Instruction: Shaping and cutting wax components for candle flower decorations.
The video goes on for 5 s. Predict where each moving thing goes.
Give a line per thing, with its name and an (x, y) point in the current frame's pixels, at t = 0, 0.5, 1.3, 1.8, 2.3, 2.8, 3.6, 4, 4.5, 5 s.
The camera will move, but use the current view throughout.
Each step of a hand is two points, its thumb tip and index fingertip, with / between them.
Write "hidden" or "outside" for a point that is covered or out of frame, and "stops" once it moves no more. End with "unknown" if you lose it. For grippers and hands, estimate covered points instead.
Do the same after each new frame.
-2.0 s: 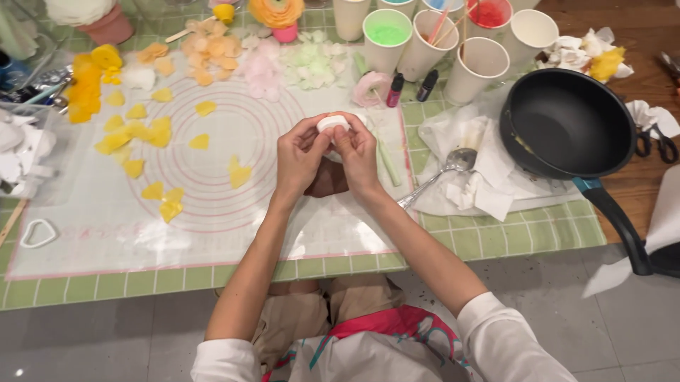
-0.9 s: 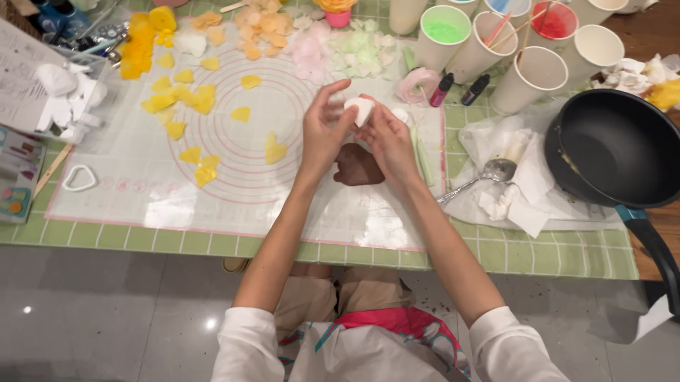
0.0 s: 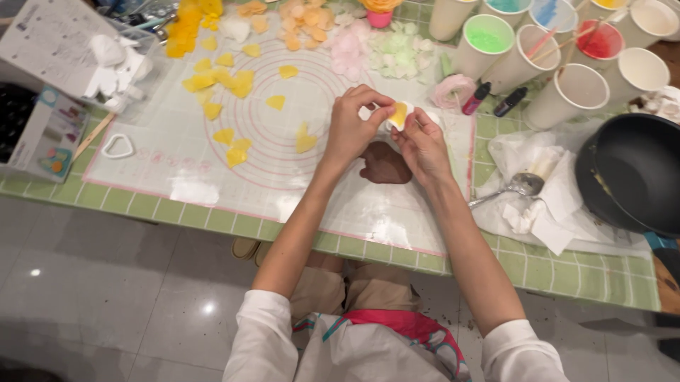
white petal mold, lower half: (401, 115) (401, 112) (388, 117) (389, 117) (390, 116) (412, 101) (417, 106) (422, 105) (417, 113) (422, 110)
white petal mold, upper half: (365, 103) (366, 110) (366, 110) (367, 110) (367, 110) (367, 109) (415, 101) (420, 100) (416, 107) (421, 104)
yellow wax petal: (223, 137) (223, 137) (249, 109) (388, 125) (389, 120) (412, 103) hidden hidden hidden hidden
left hand: (392, 111)/(393, 102) (214, 102)/(214, 97) (244, 108)/(234, 105) (381, 120)/(375, 122) (386, 111)/(373, 104) (364, 119)/(368, 102) (416, 118)/(417, 85) (417, 119)/(415, 79) (413, 111)/(415, 102) (420, 110)/(420, 99)
right hand: (411, 115)/(403, 108) (413, 111)/(403, 105) (401, 115)/(386, 104) (407, 111)/(382, 107) (402, 113)/(384, 105) (430, 100)/(414, 93) (434, 103)/(416, 97) (427, 103)/(419, 88) (419, 114)/(421, 102) (427, 111)/(425, 97)

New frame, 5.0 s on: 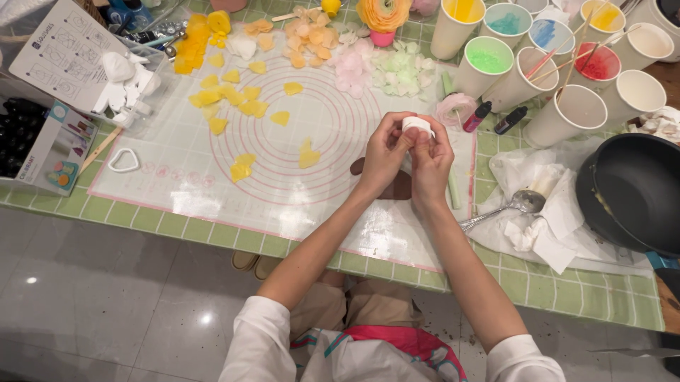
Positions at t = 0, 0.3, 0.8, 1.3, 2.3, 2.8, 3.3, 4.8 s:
white petal mold, lower half: (416, 128) (403, 134) (418, 124) (410, 123) (416, 123) (420, 123) (418, 124) (385, 140)
white petal mold, upper half: (415, 123) (402, 129) (420, 117) (410, 118) (408, 121) (379, 135) hidden (369, 113)
yellow wax petal: (241, 169) (241, 169) (241, 169) (241, 169) (241, 169) (241, 169) (241, 169) (358, 137)
left hand: (415, 129)/(415, 118) (398, 133)/(400, 126) (421, 131)/(411, 105) (409, 126)/(409, 118) (398, 117)/(414, 120) (378, 125)/(370, 123) (403, 123)/(403, 118) (352, 131)/(352, 125)
right hand: (422, 130)/(419, 116) (406, 134)/(407, 124) (426, 129)/(424, 113) (425, 128)/(414, 113) (415, 127)/(415, 103) (436, 127)/(418, 111) (429, 127)/(415, 115) (400, 138)/(384, 123)

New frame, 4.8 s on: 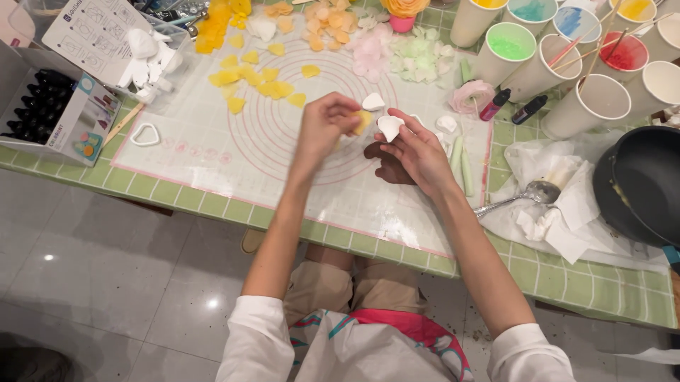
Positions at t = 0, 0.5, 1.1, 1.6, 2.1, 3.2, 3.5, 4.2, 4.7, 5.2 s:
white petal mold, lower half: (389, 127) (399, 127) (409, 117) (415, 115) (418, 113) (417, 119) (418, 118) (427, 115) (429, 122) (436, 116)
white petal mold, upper half: (373, 102) (373, 102) (368, 103) (375, 98) (408, 95) (414, 114) (416, 113) (429, 110) (430, 118) (436, 111)
yellow wax petal: (361, 122) (398, 128) (409, 119) (414, 115) (416, 113) hidden hidden hidden hidden hidden
left hand: (356, 117)/(357, 112) (395, 123)/(391, 117) (370, 95)/(371, 88) (384, 99)/(380, 77) (396, 93)/(405, 86) (411, 112)/(413, 97) (415, 113)/(416, 99) (422, 110)/(424, 95) (415, 112)/(425, 113) (436, 119)/(433, 101)
right hand: (404, 126)/(389, 111) (415, 119)/(390, 113) (425, 115)/(407, 105) (428, 115)/(413, 103) (431, 113)/(416, 100) (432, 113)/(416, 101) (434, 113)/(415, 107) (431, 113)/(423, 101) (425, 118)/(425, 110) (444, 114)/(437, 102)

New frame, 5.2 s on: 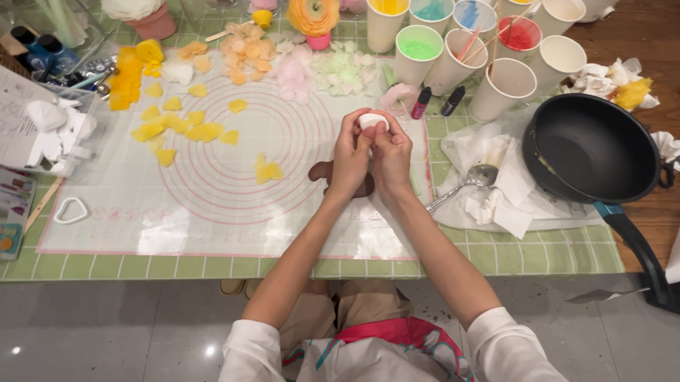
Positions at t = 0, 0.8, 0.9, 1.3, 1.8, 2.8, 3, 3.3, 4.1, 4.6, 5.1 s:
white petal mold, lower half: (373, 124) (364, 128) (363, 130) (361, 128) (350, 127) (355, 124) (354, 125) (353, 126) (351, 131) (350, 130) (370, 117)
white petal mold, upper half: (372, 119) (364, 124) (363, 124) (358, 124) (318, 120) (317, 123) (317, 123) (317, 123) hidden hidden (318, 118)
yellow wax petal: (272, 171) (272, 171) (272, 171) (272, 171) (272, 171) (272, 171) (272, 171) (273, 169) (350, 133) (349, 133) (368, 119)
left hand: (374, 126)/(367, 110) (360, 123)/(363, 117) (355, 122)/(362, 120) (352, 116)/(350, 107) (309, 110)/(310, 112) (212, 126)/(199, 115) (256, 153)/(260, 146) (274, 168)/(268, 160) (345, 125)/(340, 125) (344, 123)/(336, 119) (321, 126)/(313, 108)
right hand: (380, 121)/(371, 110) (364, 126)/(361, 115) (362, 128)/(360, 116) (366, 126)/(353, 114) (364, 124)/(347, 113) (369, 120)/(353, 113) (369, 119)/(352, 112) (369, 122)/(350, 115) (363, 125)/(342, 119) (362, 124)/(342, 119) (384, 113)/(368, 107)

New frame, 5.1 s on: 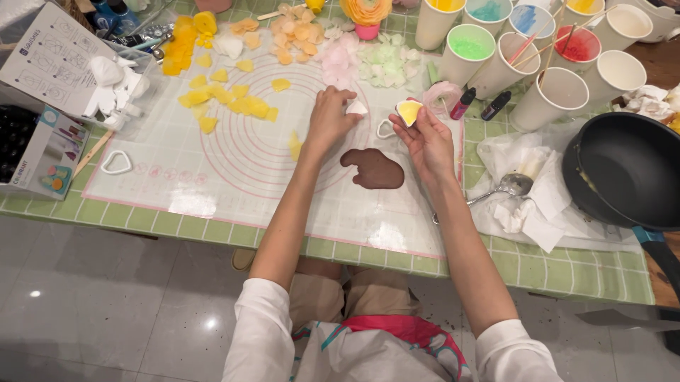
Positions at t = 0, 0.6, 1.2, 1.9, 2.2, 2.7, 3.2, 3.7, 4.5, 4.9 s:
white petal mold, lower half: (409, 111) (403, 117) (402, 119) (410, 120) (407, 126) (415, 123) (405, 123) (410, 127) (401, 120) (401, 124)
white petal mold, upper half: (356, 107) (389, 103) (399, 113) (409, 115) (408, 122) (415, 118) (404, 119) (408, 123) (376, 106) (370, 103)
yellow wax petal: (408, 112) (402, 118) hidden hidden hidden hidden hidden hidden (399, 121) (397, 124)
left hand: (358, 116)/(353, 97) (389, 117)/(388, 86) (390, 122)/(404, 95) (414, 123)/(418, 103) (406, 122)/(413, 114) (420, 131)/(415, 105) (399, 125)/(404, 111) (409, 128)/(408, 116) (371, 102)/(370, 100) (382, 107)/(386, 95)
right hand: (425, 108)/(408, 101) (416, 111)/(400, 104) (420, 114)/(403, 108) (414, 121)/(411, 107) (411, 126)/(409, 115) (422, 122)/(415, 109) (410, 124)/(404, 110) (428, 121)/(409, 115) (415, 119)/(401, 108) (416, 122)/(402, 114)

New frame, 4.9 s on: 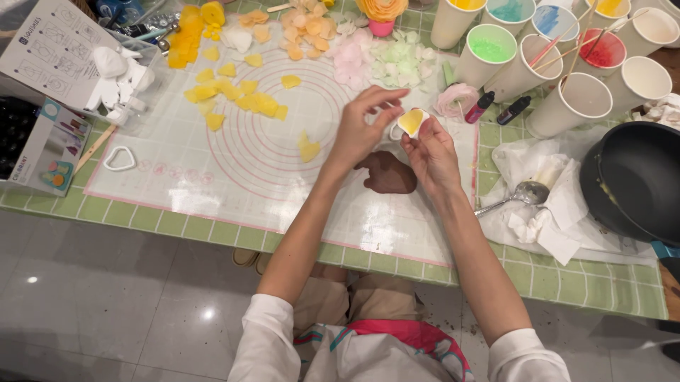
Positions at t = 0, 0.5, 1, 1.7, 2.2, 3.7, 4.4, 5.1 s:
white petal mold, lower half: (413, 122) (413, 121) (410, 122) (412, 121) (411, 121) (407, 122) (403, 123) (396, 128)
yellow wax petal: (410, 122) (294, 67) hidden hidden hidden hidden hidden hidden
yellow wax petal: (280, 111) (280, 111) (280, 111) (280, 111) (280, 111) (280, 111) (335, 121) (397, 131)
left hand: (395, 104)/(400, 91) (289, 62)/(288, 51) (258, 107)/(257, 93) (260, 100)/(259, 81) (230, 65)/(226, 47) (274, 104)/(274, 91) (286, 99)/(275, 90) (395, 123)/(393, 116)
right hand: (429, 120)/(414, 112) (430, 114)/(412, 111) (429, 115)/(411, 112) (430, 113)/(411, 112) (429, 114)/(411, 112) (426, 113)/(405, 113) (420, 116)/(397, 109) (411, 123)/(391, 119)

